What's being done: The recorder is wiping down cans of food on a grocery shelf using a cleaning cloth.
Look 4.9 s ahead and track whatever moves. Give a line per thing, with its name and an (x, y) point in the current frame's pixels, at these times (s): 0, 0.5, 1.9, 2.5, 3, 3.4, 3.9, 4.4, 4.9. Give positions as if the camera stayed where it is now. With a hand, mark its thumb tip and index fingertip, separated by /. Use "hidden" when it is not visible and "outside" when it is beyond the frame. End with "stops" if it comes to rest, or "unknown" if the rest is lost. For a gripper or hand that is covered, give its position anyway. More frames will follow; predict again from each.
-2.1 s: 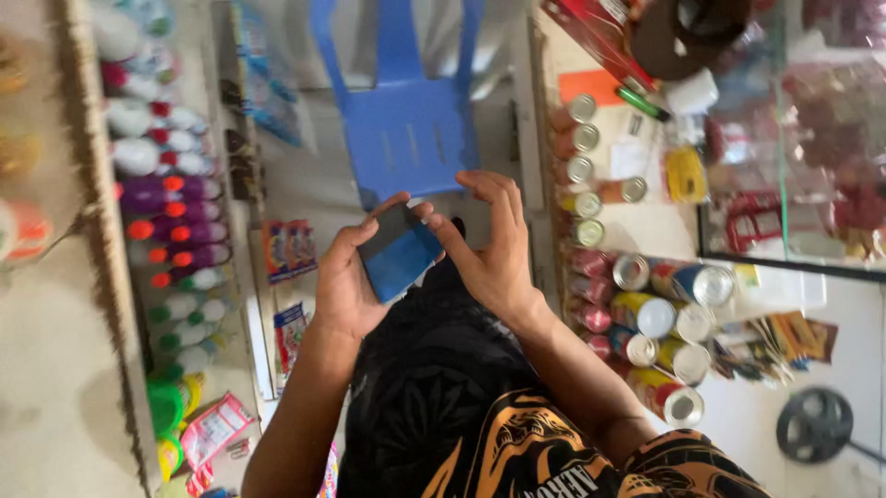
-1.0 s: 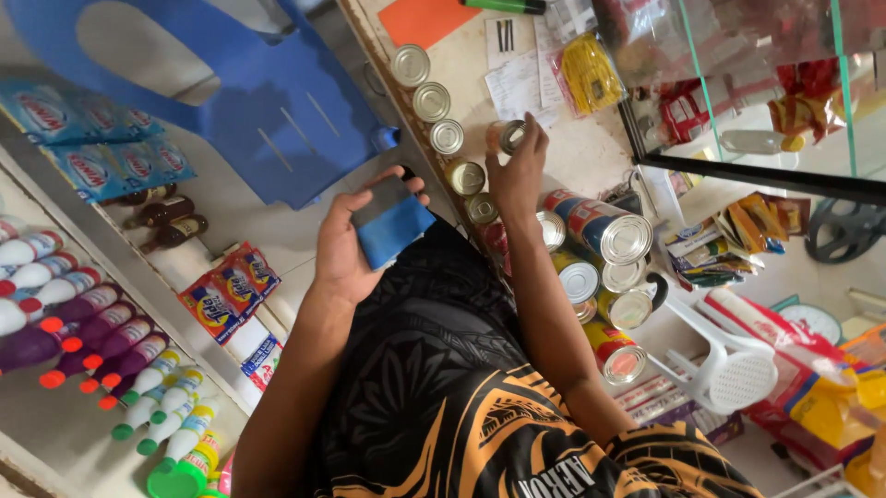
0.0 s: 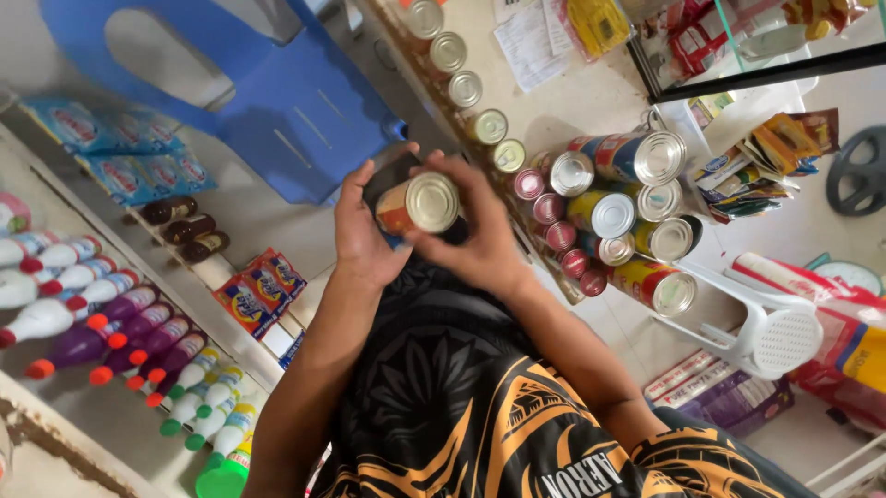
orange-red Holiday food can: (418, 205) (328, 272) (20, 420) outside outside outside outside outside outside
blue and gray cleaning cloth: (388, 183) (305, 323) (143, 434) outside outside outside outside outside outside
left hand: (366, 166)/(406, 147) (250, 301)/(297, 274) (119, 489)/(80, 430) outside outside outside outside outside (449, 490)/outside
right hand: (401, 244)/(432, 160) (298, 315)/(321, 242) (83, 461)/outside outside outside outside outside outside outside

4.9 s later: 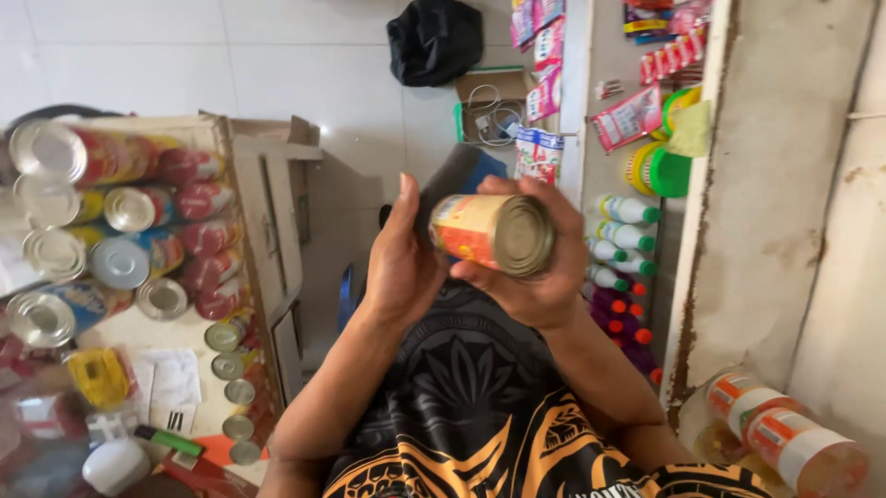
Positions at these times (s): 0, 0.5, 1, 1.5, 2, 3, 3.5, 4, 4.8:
orange-red Holiday food can: (491, 231) (365, 261) (329, 250) (362, 243) (378, 259) (369, 283) (400, 254) (409, 253) (421, 253)
blue and gray cleaning cloth: (457, 184) (325, 245) (307, 258) (314, 268) (328, 246) (352, 228) (348, 246) (362, 247) (369, 242)
left hand: (400, 184)/(457, 179) (277, 238)/(332, 223) (261, 245)/(311, 230) (255, 252)/(303, 239) (280, 232)/(330, 216) (295, 227)/(345, 219) (338, 236)/(360, 239) (345, 235)/(370, 241) (345, 231)/(361, 210)
right hand: (450, 271)/(531, 179) (335, 298)/(398, 204) (300, 274)/(348, 198) (328, 268)/(385, 201) (345, 280)/(399, 215) (344, 311)/(388, 238) (361, 274)/(423, 211) (373, 276)/(435, 209) (378, 284)/(453, 204)

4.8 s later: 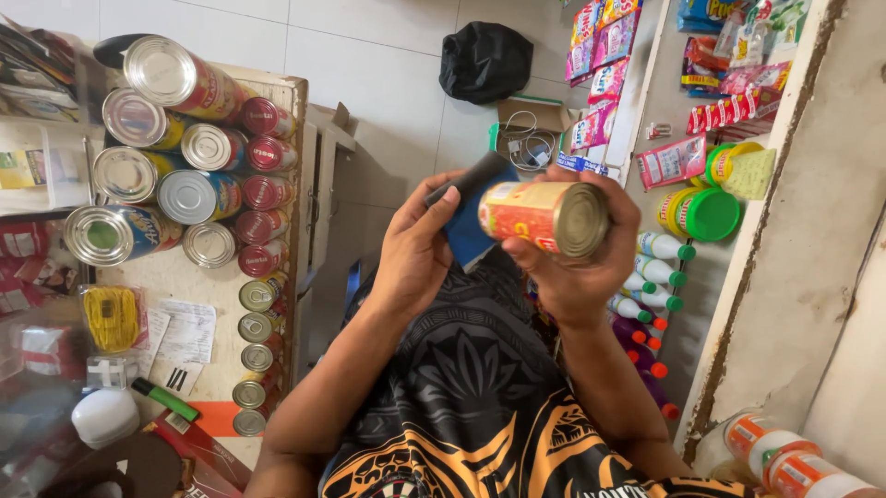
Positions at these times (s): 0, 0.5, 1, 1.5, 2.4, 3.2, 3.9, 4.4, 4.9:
orange-red Holiday food can: (544, 217) (543, 226) (516, 241) (520, 236) (542, 224) (524, 223) (531, 217) (501, 240) (504, 244)
blue and gray cleaning cloth: (469, 208) (474, 215) (466, 216) (469, 214) (484, 197) (480, 186) (467, 212) (448, 220) (448, 221)
left hand: (452, 192)/(467, 176) (448, 194)/(460, 200) (440, 189)/(455, 207) (449, 211)/(433, 211) (483, 212)/(471, 141) (459, 183)/(473, 194) (445, 197)/(466, 204) (433, 206)/(451, 214) (441, 200)/(458, 212)
right hand: (492, 242)/(586, 175) (508, 253)/(571, 176) (488, 260)/(509, 192) (495, 245)/(520, 196) (523, 236)/(544, 183) (482, 232)/(542, 187) (477, 229)/(552, 177) (450, 256)/(518, 196) (455, 262)/(521, 199)

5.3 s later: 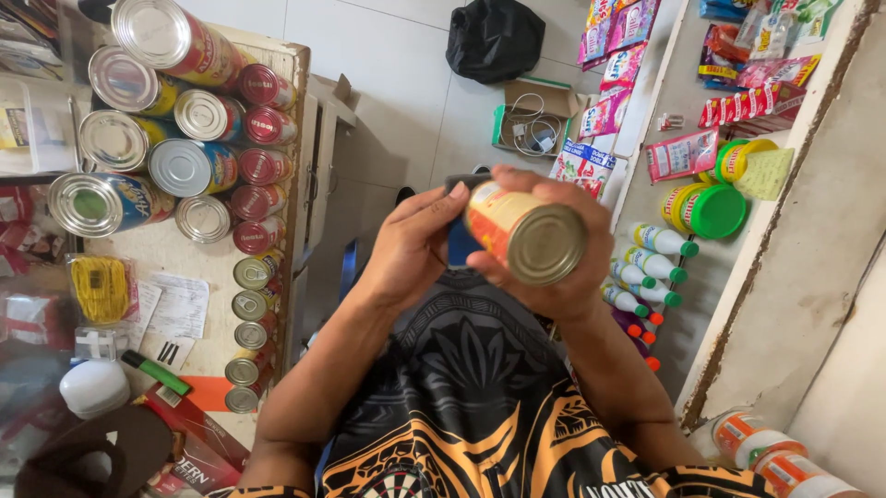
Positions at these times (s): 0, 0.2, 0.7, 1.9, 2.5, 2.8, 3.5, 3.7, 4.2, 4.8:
orange-red Holiday food can: (525, 232) (537, 216) (536, 217) (485, 197) (503, 217) (516, 206) (512, 216) (515, 217) (523, 216) (516, 219)
blue and gray cleaning cloth: (461, 214) (457, 216) (456, 218) (438, 182) (480, 197) (477, 196) (481, 201) (482, 202) (457, 170) (489, 186)
left hand: (454, 191)/(472, 200) (441, 193)/(461, 201) (436, 195)/(450, 203) (434, 188)/(466, 145) (484, 214)/(502, 162) (475, 215)/(495, 174) (479, 213)/(501, 184) (478, 215)/(506, 192) (449, 188)/(469, 151) (482, 196)/(494, 172)
right hand: (465, 252)/(545, 185) (479, 237)/(562, 172) (475, 238)/(559, 171) (444, 225)/(503, 143) (461, 225)/(501, 167) (471, 219)/(520, 152) (474, 238)/(510, 171) (478, 236)/(511, 172) (489, 235)/(524, 172) (476, 235)/(516, 176)

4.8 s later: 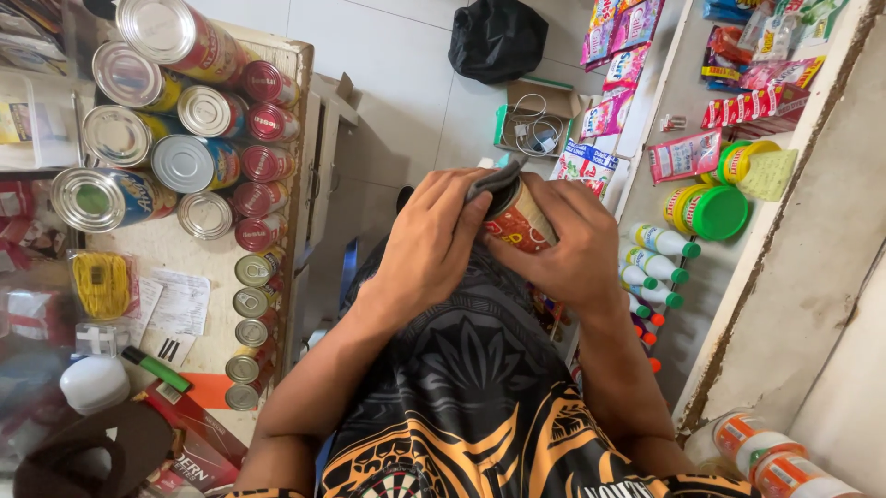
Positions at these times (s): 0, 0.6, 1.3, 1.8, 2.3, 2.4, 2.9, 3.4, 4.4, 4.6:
orange-red Holiday food can: (521, 219) (516, 221) (520, 224) (504, 230) (524, 216) (519, 217) (530, 215) (510, 201) (501, 195) (519, 165)
blue and gray cleaning cloth: (494, 185) (486, 194) (487, 199) (495, 190) (494, 186) (496, 185) (515, 189) (481, 163) (466, 221) (469, 191)
left hand: (488, 196)/(500, 172) (476, 206)/(481, 188) (477, 196)/(485, 188) (480, 179)/(501, 180) (484, 194)/(494, 166) (485, 196)/(497, 165) (503, 220)/(525, 176) (472, 188)/(495, 151) (466, 184)/(492, 195) (462, 199)/(482, 160)
right hand: (480, 234)/(521, 176) (475, 237)/(516, 175) (479, 240)/(516, 181) (470, 243)/(505, 200) (486, 233)/(520, 167) (476, 235)/(518, 174) (486, 230)/(532, 169) (470, 232)/(516, 164) (476, 216)/(520, 147) (490, 184)/(549, 124)

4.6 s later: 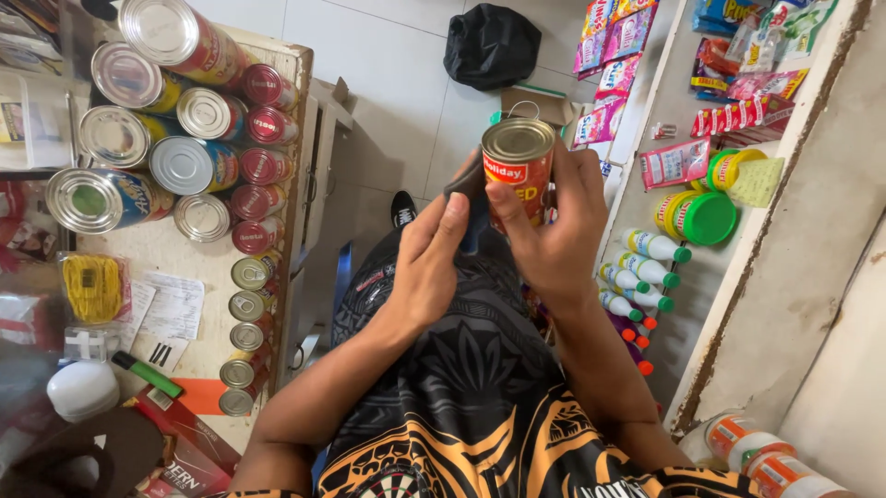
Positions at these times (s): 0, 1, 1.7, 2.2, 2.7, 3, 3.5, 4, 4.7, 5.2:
orange-red Holiday food can: (518, 169) (530, 175) (536, 183) (535, 188) (529, 188) (520, 223) (566, 183) (598, 167) (649, 144) (657, 157)
blue and gray cleaning cloth: (468, 194) (481, 206) (483, 200) (483, 199) (478, 208) (486, 187) (518, 200) (589, 119) (592, 166) (606, 182)
left hand: (462, 201)/(480, 163) (479, 199)/(497, 226) (479, 198)/(498, 232) (473, 197)/(493, 229) (469, 201)/(508, 199) (475, 210)/(510, 215) (516, 186)/(540, 197) (574, 133)/(593, 168) (583, 173)/(602, 164) (572, 173)/(618, 161)
right hand: (489, 186)/(546, 129) (519, 194)/(558, 131) (527, 204)/(558, 146) (534, 207)/(550, 150) (521, 212)/(567, 153) (464, 250)/(528, 193) (554, 209)/(578, 156) (542, 211)/(623, 125) (624, 170)/(676, 113) (637, 181)/(680, 132)

